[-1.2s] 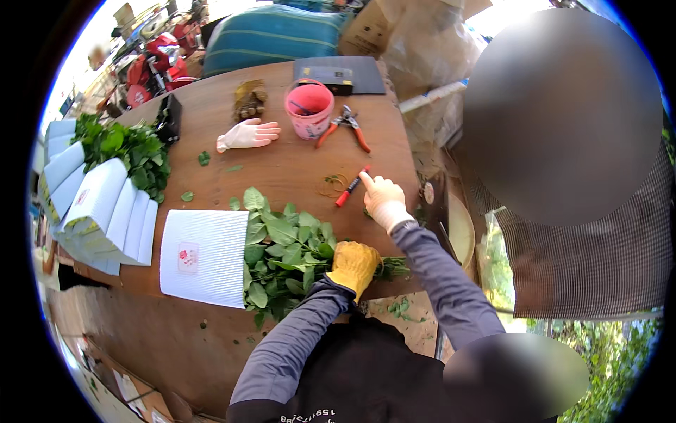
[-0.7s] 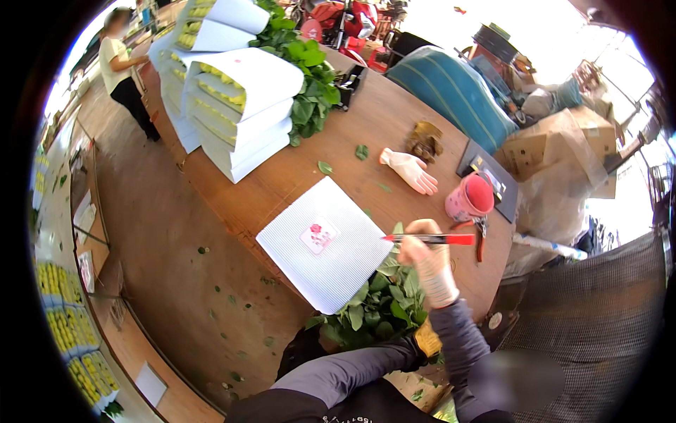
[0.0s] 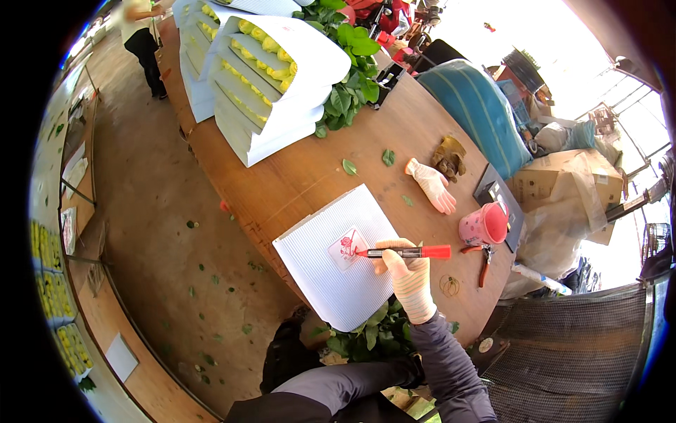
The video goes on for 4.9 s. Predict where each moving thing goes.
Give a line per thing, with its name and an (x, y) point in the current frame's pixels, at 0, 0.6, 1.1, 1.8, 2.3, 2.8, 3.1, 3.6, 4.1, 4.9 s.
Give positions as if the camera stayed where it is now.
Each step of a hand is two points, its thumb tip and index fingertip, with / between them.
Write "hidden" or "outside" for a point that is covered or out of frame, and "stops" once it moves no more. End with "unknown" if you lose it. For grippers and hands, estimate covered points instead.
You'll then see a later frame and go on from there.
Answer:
yellow rose bouquet wrapped in white corrugated paper: (357, 283) (361, 278) (521, 384) hidden outside outside stops
red and black marker pen: (406, 252) (433, 307) hidden hidden hidden (385, 292) hidden hidden hidden hidden
left hand: (440, 371)/(437, 367) (429, 357)/(425, 353) (629, 332)/(643, 291) unknown
right hand: (387, 253)/(377, 246) (442, 308)/(443, 288) (418, 335)/(409, 311) (376, 102)/(311, 82) (330, 56)/(345, 43) (284, 80)/(315, 53) (195, 208)/(213, 176) (121, 341)/(108, 324) (127, 262)/(130, 248) (116, 159)/(128, 154)

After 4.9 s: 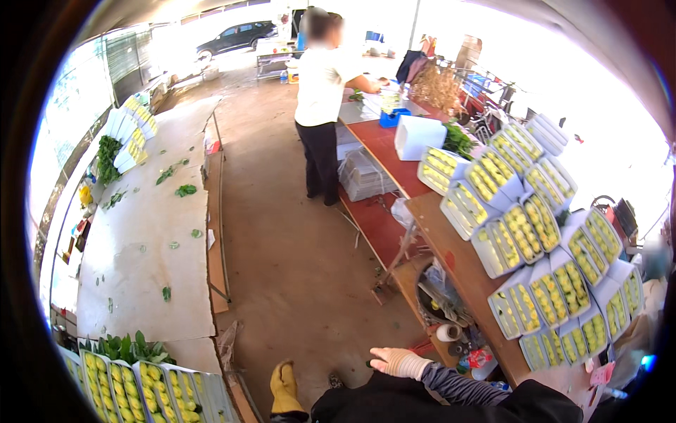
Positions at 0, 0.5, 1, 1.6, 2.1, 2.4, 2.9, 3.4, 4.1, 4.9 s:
left hand: (287, 365)/(289, 362) (260, 289)/(258, 291) (242, 220)/(240, 221) (228, 130)/(223, 133) (225, 115)/(220, 121) (231, 101)/(226, 105) (229, 86)/(224, 87) (218, 95)/(214, 99) (182, 93)/(178, 98) (145, 120)/(145, 124)
right hand: (372, 363)/(373, 350) (336, 280)/(342, 278) (301, 182)/(305, 182) (275, 143)/(280, 147) (261, 104)/(262, 105) (261, 96)/(264, 97) (269, 92)/(270, 94) (242, 83)/(243, 85) (205, 94)/(206, 95) (153, 112)/(153, 116)

